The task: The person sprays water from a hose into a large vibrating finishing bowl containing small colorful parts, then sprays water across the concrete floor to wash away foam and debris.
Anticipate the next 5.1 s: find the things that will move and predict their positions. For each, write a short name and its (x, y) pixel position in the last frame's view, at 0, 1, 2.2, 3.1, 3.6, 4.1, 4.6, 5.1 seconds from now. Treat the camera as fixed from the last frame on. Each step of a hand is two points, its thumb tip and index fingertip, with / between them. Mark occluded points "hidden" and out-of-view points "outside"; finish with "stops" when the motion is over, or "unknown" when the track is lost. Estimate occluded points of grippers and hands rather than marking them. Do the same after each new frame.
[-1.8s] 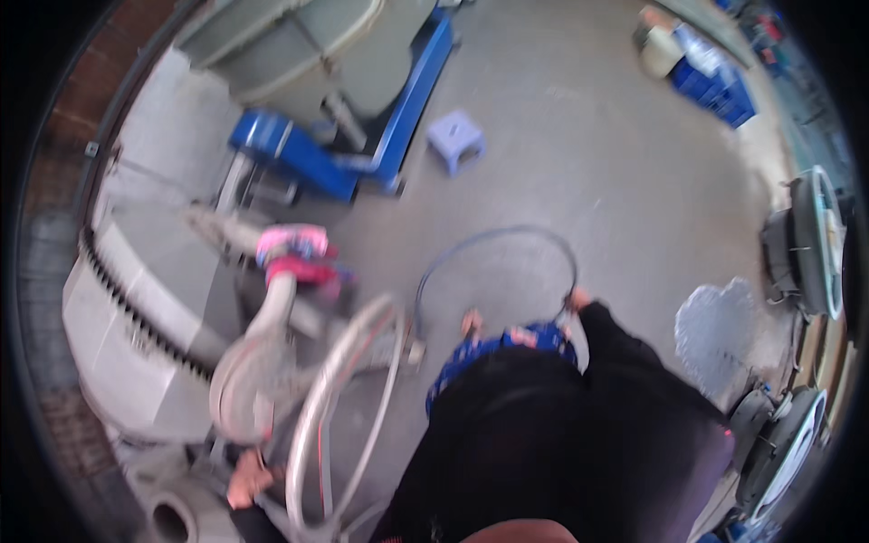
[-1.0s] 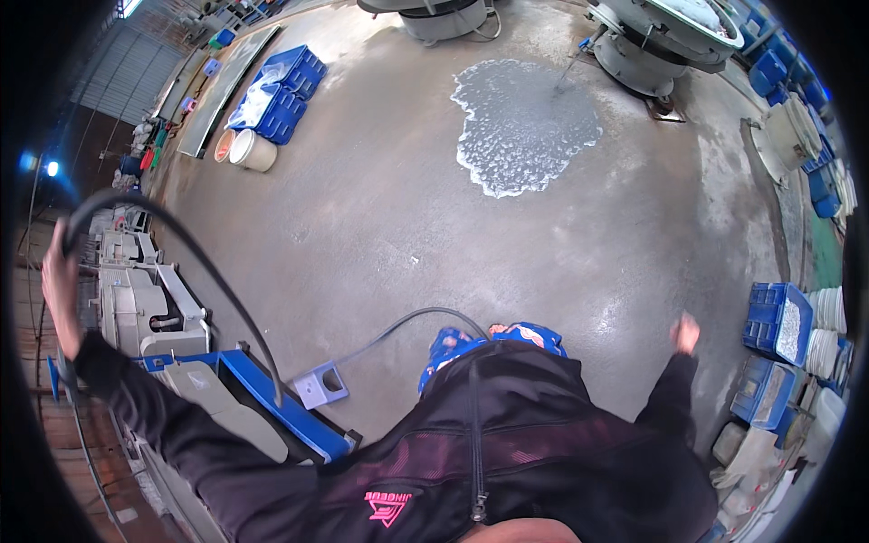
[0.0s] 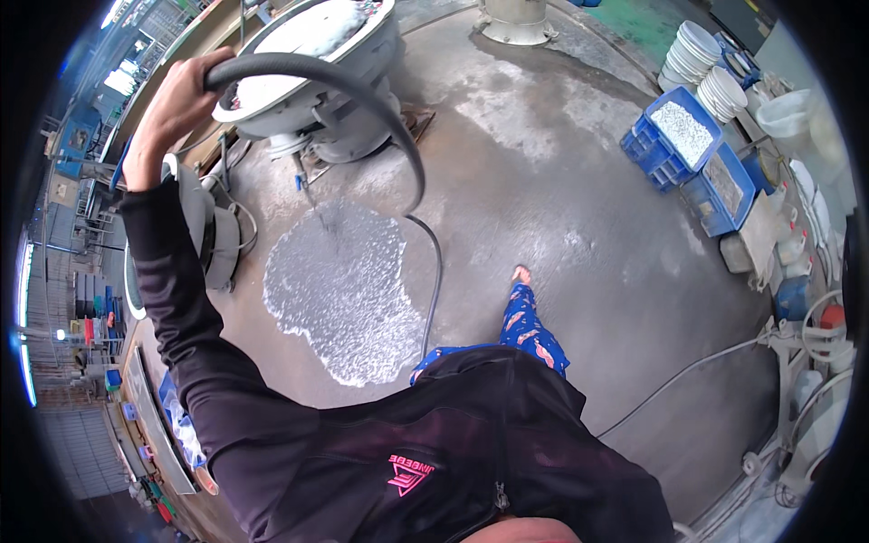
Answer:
dark grey hose with blue valve nozzle: (299, 67) outside outside outside outside outside outside outside
left hand: (224, 81)/(236, 66) outside outside outside outside outside outside outside
right hand: (591, 438)/(590, 446) outside outside outside outside outside outside outside

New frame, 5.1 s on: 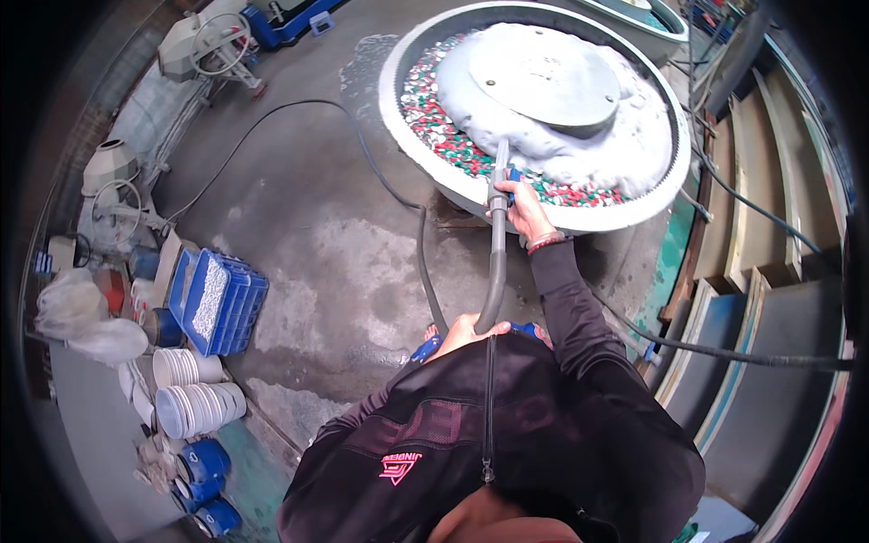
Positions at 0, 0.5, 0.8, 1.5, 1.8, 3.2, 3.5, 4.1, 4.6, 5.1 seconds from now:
dark grey hose with blue valve nozzle: (497, 269) (509, 271) (516, 264) (492, 259) (491, 261) (463, 251) (498, 266) (532, 273) (455, 244) (440, 246)
left hand: (507, 325)/(494, 334) (487, 333)/(482, 329) (497, 323)/(486, 325) (479, 320)/(475, 316) (485, 318)/(480, 320) (473, 307)/(464, 319) (491, 326)/(480, 327) (516, 328)/(501, 326) (455, 302)/(452, 319) (435, 300)/(433, 320)
right hand: (503, 184)/(501, 179) (537, 201)/(536, 197) (541, 196)/(539, 194) (508, 189)/(506, 187) (503, 181)/(503, 179) (460, 170)/(462, 170) (515, 194)/(512, 190) (561, 204)/(560, 200) (451, 163)/(456, 154) (441, 160)/(443, 158)

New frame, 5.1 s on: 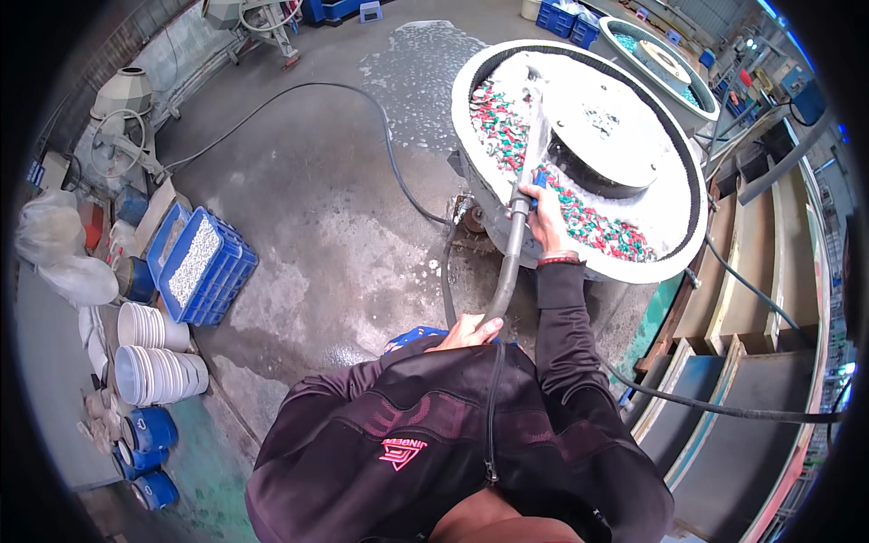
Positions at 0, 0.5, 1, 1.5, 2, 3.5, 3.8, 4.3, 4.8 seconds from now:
dark grey hose with blue valve nozzle: (509, 269) (562, 302) (544, 294) (568, 312) (573, 308) (513, 301) (568, 329) (646, 380) (679, 375)
left hand: (501, 320)/(486, 339) (537, 344)/(527, 339) (531, 335)/(517, 336) (540, 352)/(522, 353) (550, 353)/(532, 354) (499, 345)/(496, 347) (550, 369)/(525, 379) (630, 432)/(610, 436) (668, 419)/(656, 425)
right hand: (525, 187)/(523, 185) (591, 249)/(586, 246) (581, 238)/(577, 238) (613, 258)/(615, 257) (617, 256)/(616, 254) (543, 233)/(541, 233) (606, 270)/(603, 267) (675, 311)/(669, 308) (707, 324)/(693, 321)

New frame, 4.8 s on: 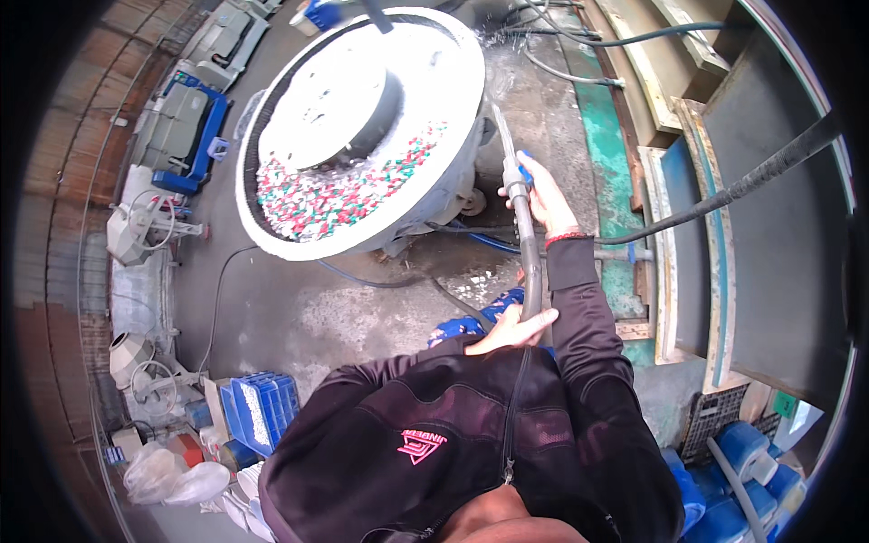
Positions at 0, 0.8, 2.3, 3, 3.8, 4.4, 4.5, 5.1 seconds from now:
dark grey hose with blue valve nozzle: (528, 247) (553, 125) (540, 133) (434, 247) (328, 293) (258, 336) (256, 338) (228, 339)
left hand: (552, 310)/(536, 329) (576, 142)/(571, 157) (562, 156)/(557, 170) (469, 288)/(469, 287) (344, 316)/(353, 321) (270, 359)/(278, 363) (268, 361)/(275, 365) (241, 358)/(248, 363)
right hand: (525, 155)/(512, 166) (592, 206)/(592, 204) (575, 233)/(586, 207) (538, 239)/(536, 235) (459, 258)/(459, 256) (456, 321)/(456, 320) (444, 322)/(444, 319) (430, 331)/(434, 331)

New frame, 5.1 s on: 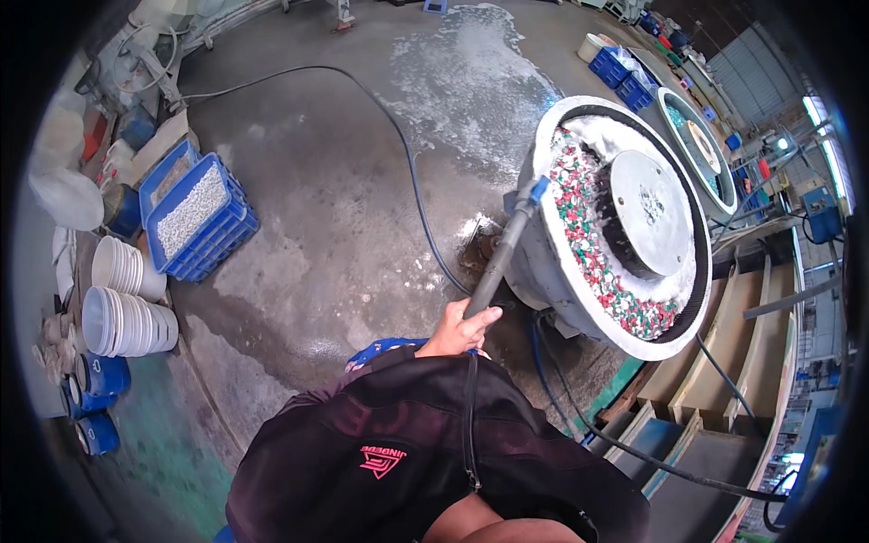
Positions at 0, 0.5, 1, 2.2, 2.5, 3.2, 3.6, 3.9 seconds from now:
dark grey hose with blue valve nozzle: (497, 265) (484, 250) (487, 189) (460, 175) (471, 195) (511, 239) (521, 169) (518, 167)
left hand: (498, 312)/(487, 320) (485, 286)/(474, 302) (480, 216)/(466, 227) (443, 204)/(428, 212) (450, 224)/(427, 228) (503, 264)/(488, 267) (499, 175)/(490, 208) (498, 165)/(488, 194)
right hand: (510, 393)/(508, 393) (513, 370)/(511, 367) (477, 373)/(476, 373) (454, 358)/(457, 355) (429, 373)/(427, 372) (448, 405)/(447, 400) (459, 391)/(455, 389) (443, 409)/(445, 403)

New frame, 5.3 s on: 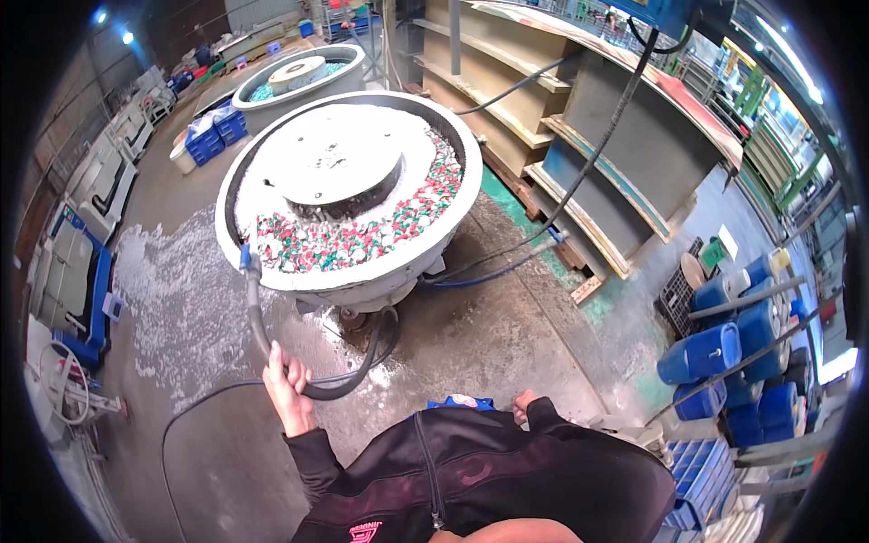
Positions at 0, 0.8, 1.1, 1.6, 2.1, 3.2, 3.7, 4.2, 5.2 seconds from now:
dark grey hose with blue valve nozzle: (257, 323) (250, 345) (253, 344) (334, 350) (453, 284) (511, 166) (515, 150) (542, 158) (545, 162)
left hand: (273, 346)/(285, 369) (273, 355)/(281, 379) (277, 355)/(285, 378) (360, 356)/(358, 379) (483, 310)/(475, 324) (530, 175)/(525, 187) (529, 163)/(530, 177) (559, 165)/(560, 176) (566, 168)/(567, 182)
right hand: (515, 400)/(513, 405) (505, 384)/(505, 383) (497, 382)/(497, 384) (498, 397)/(495, 394) (535, 409)/(531, 408) (588, 335)/(585, 336) (580, 257)/(580, 259) (604, 265)/(606, 267) (590, 244)/(587, 246)

